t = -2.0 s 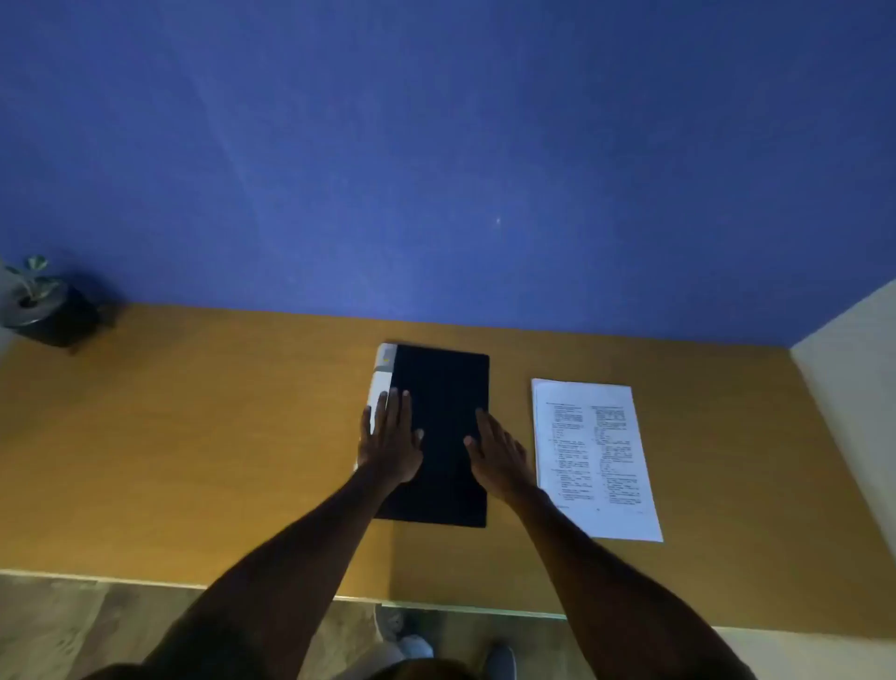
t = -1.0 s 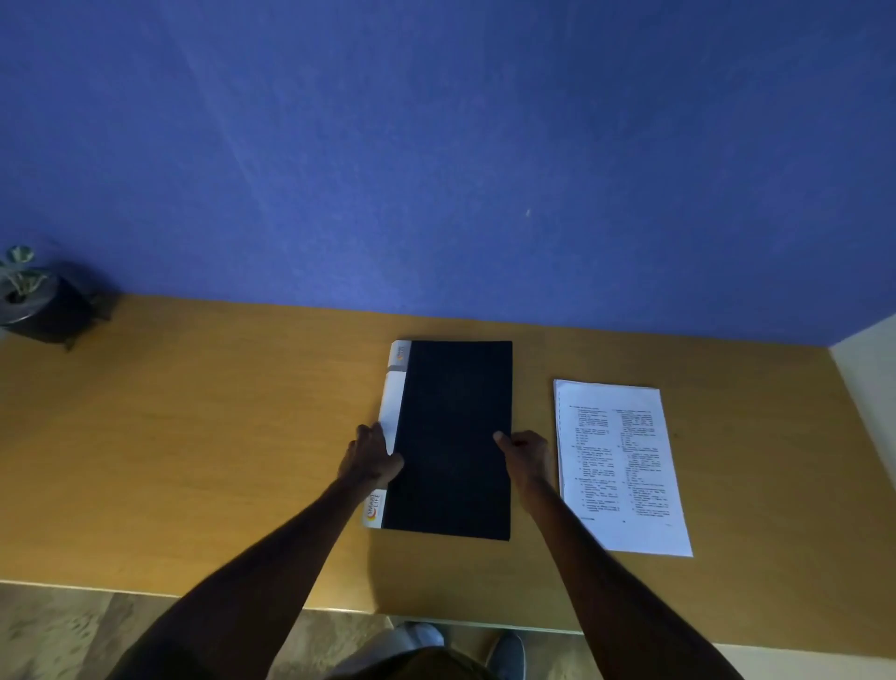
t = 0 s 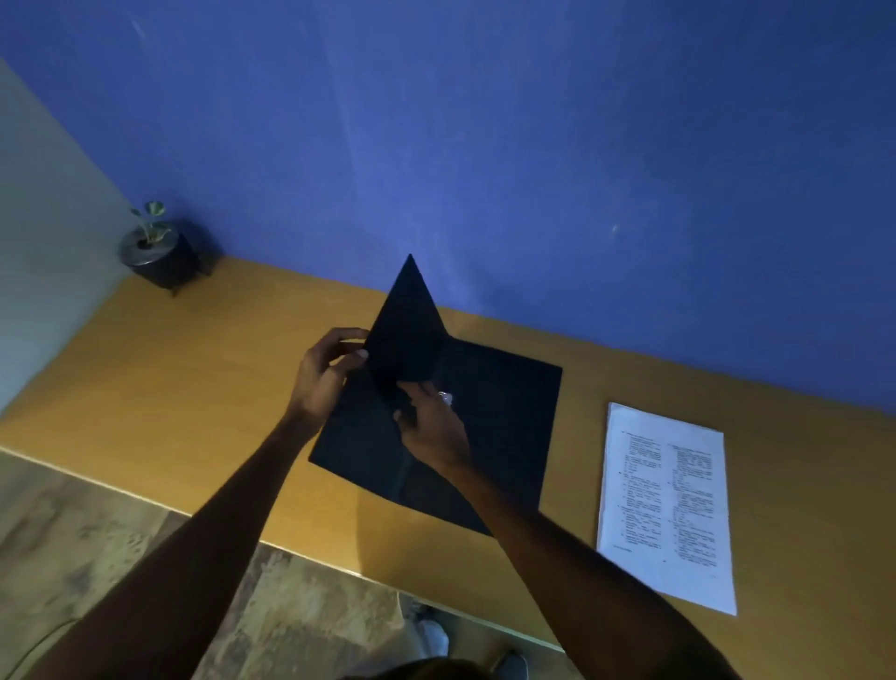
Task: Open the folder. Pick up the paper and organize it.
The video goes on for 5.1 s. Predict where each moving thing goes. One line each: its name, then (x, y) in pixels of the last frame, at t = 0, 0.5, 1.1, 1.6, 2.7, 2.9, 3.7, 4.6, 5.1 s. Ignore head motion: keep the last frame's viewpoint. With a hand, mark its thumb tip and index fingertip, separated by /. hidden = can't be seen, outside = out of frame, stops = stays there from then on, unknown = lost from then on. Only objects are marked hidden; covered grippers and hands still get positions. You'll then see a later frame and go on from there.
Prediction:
black clip folder: (441, 418) (416, 411) stops
left hand: (361, 356)/(368, 343) (311, 377)/(300, 365) (407, 405)/(397, 367) (430, 424)/(441, 382) (440, 427)/(430, 386) (441, 428)/(431, 385) (435, 388)/(438, 390) (449, 401)/(448, 366) (481, 410)/(472, 370)
right hand: (400, 408)/(401, 381) (361, 442)/(361, 396) (465, 430)/(482, 395) (487, 456)/(501, 413) (486, 458)/(500, 415) (487, 458)/(500, 416) (486, 458)/(500, 415) (486, 458)/(500, 416) (512, 448)/(527, 412)

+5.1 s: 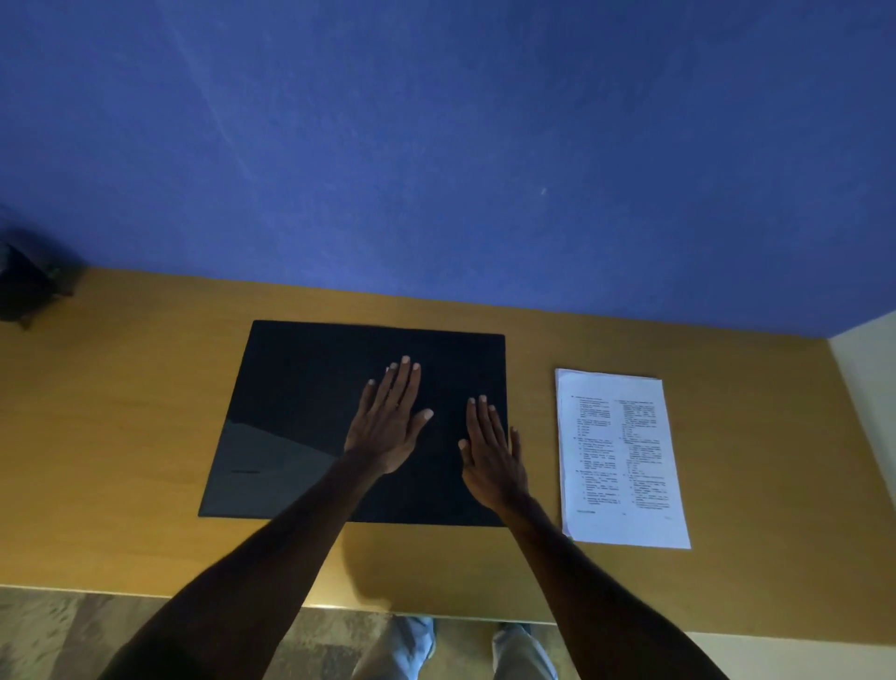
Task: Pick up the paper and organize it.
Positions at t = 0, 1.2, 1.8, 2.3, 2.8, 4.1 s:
stack of printed papers: (619, 454) (633, 461) (635, 462) (634, 459) (665, 412) (675, 420)
left hand: (429, 407)/(413, 364) (606, 454)/(574, 422) (604, 449)/(577, 419) (610, 458)/(581, 423) (620, 406)/(616, 386) (619, 405)/(570, 347)
right hand: (467, 439)/(477, 398) (686, 467)/(690, 451) (680, 458)/(691, 444) (680, 457)/(663, 445) (716, 430)/(706, 410) (746, 413)/(719, 400)

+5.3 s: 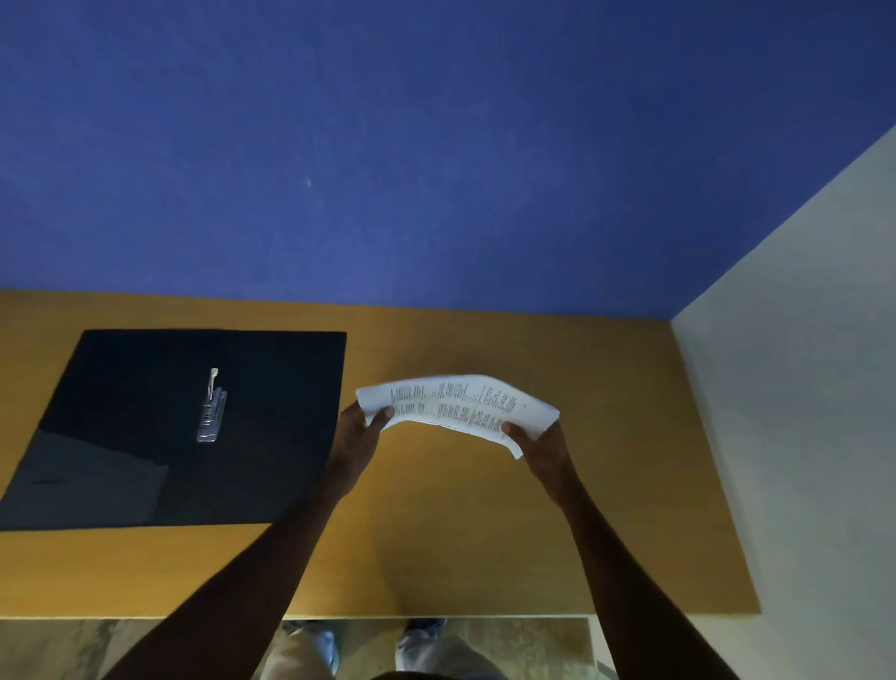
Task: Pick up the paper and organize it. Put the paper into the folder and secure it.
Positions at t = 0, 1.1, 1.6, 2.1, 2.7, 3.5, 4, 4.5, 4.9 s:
stack of printed papers: (456, 405) (358, 411) (284, 412) (268, 416) (266, 409) (286, 420) (276, 420) (261, 414) (257, 415)
left hand: (390, 410)/(391, 399) (281, 384)/(282, 370) (166, 409)/(160, 374) (174, 400)/(180, 362) (176, 412)/(188, 372) (202, 432)/(209, 458) (210, 440)/(219, 435) (195, 438)/(204, 431) (176, 435)/(193, 440)
right hand: (509, 430)/(516, 413) (379, 378)/(378, 377) (319, 409)/(325, 407) (300, 419)/(310, 416) (295, 415)/(308, 413) (310, 430)/(321, 423) (311, 423)/(319, 421) (294, 414)/(299, 416) (297, 411)/(304, 407)

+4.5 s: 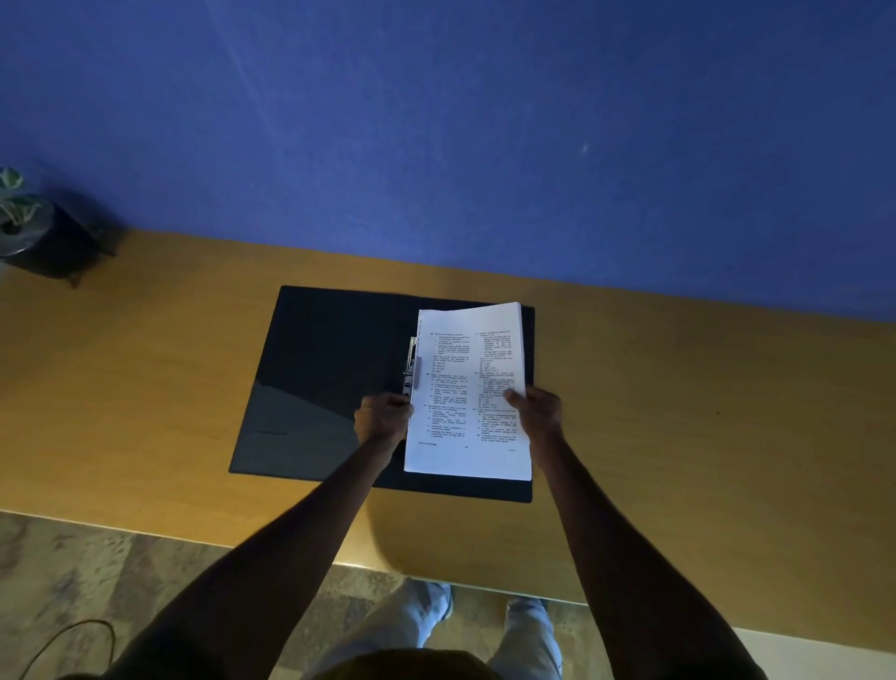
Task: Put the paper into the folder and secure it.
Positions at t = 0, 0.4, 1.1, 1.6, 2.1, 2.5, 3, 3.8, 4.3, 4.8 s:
left hand: (410, 409)/(412, 401) (397, 405)/(407, 410) (402, 414)/(414, 407) (402, 422)/(408, 406) (398, 425)/(406, 406) (436, 466)/(443, 469) (439, 465)/(448, 475) (432, 465)/(442, 478) (392, 420)/(392, 419) (417, 430)/(415, 419)
right hand: (507, 396)/(506, 397) (509, 394)/(509, 388) (524, 394)/(531, 380) (528, 396)/(529, 382) (526, 395)/(529, 380) (509, 360)/(506, 335) (483, 341)/(475, 308) (478, 343)/(467, 304) (527, 398)/(530, 375) (519, 408)/(527, 385)

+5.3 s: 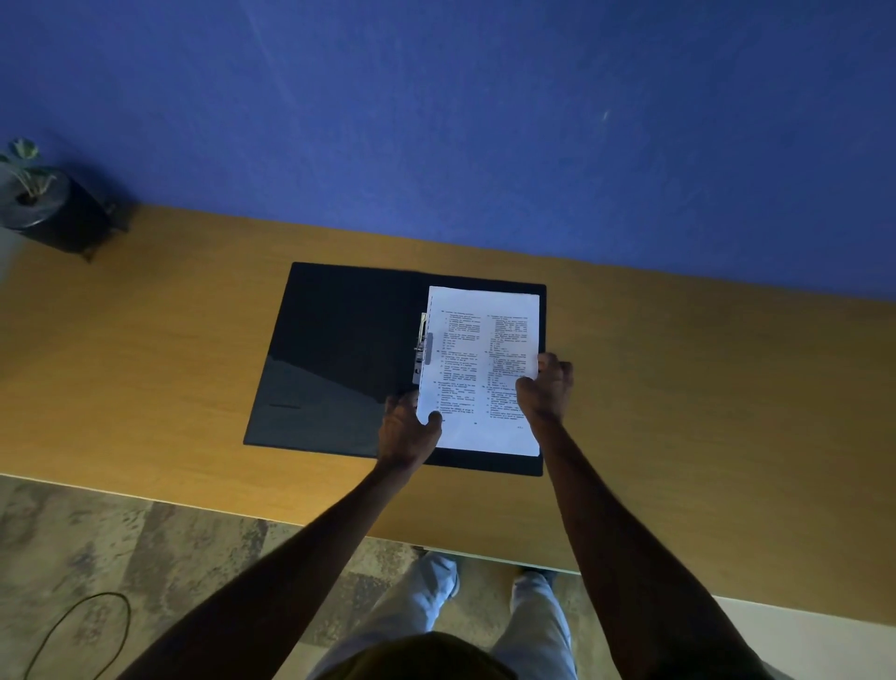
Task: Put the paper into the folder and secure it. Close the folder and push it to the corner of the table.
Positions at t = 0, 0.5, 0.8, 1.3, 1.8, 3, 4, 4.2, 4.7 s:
left hand: (432, 414)/(429, 396) (409, 360)/(399, 332) (419, 340)/(413, 308) (411, 332)/(427, 305) (411, 357)/(417, 352) (424, 377)/(400, 332) (273, 383)/(248, 370) (265, 377)/(249, 370) (259, 362)/(246, 367)
right hand: (532, 387)/(538, 363) (474, 379)/(469, 333) (470, 384)/(465, 339) (469, 385)/(465, 339) (467, 385)/(463, 339) (467, 386)/(464, 340) (394, 381)/(383, 338) (377, 388)/(363, 347) (373, 389)/(359, 353)

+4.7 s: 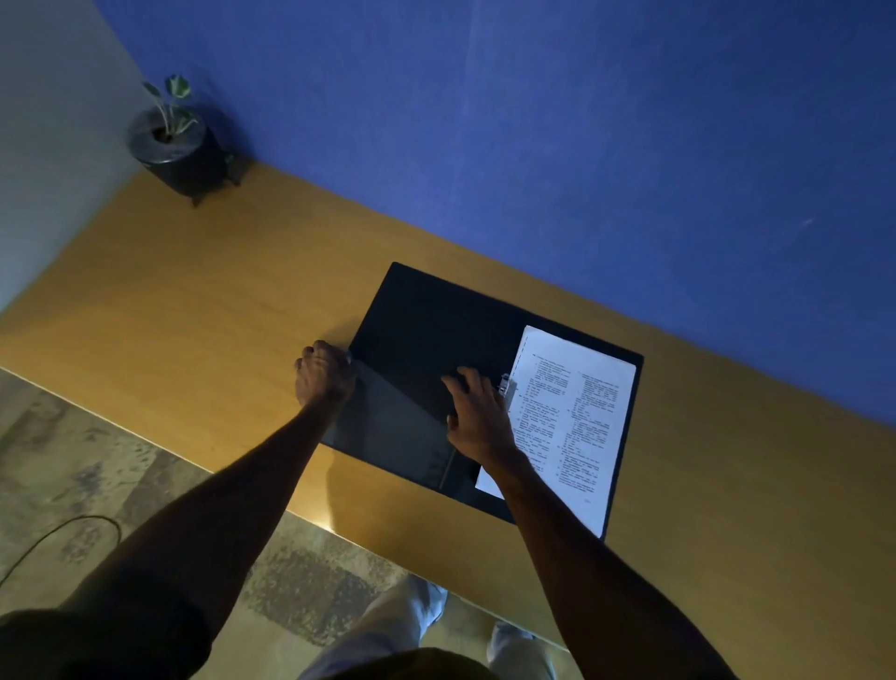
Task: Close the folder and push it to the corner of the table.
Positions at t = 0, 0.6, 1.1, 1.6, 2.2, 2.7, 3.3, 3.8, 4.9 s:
black clip folder: (479, 398) (480, 397) (482, 397) (483, 399) (578, 465) (587, 451) (576, 437) (575, 437) (543, 418)
left hand: (344, 356)/(327, 356) (350, 354)/(343, 346) (349, 356)/(338, 348) (352, 348)/(359, 352) (522, 389)/(530, 390) (585, 485)/(572, 430) (538, 483)/(542, 417) (526, 438)/(510, 387) (493, 410)/(480, 380)
right hand: (453, 417)/(447, 376) (454, 416)/(447, 376) (456, 416)/(449, 376) (438, 413)/(444, 372) (561, 382)/(532, 395) (651, 478)/(640, 480) (602, 491)/(618, 447) (608, 486)/(629, 436) (621, 454)/(610, 445)

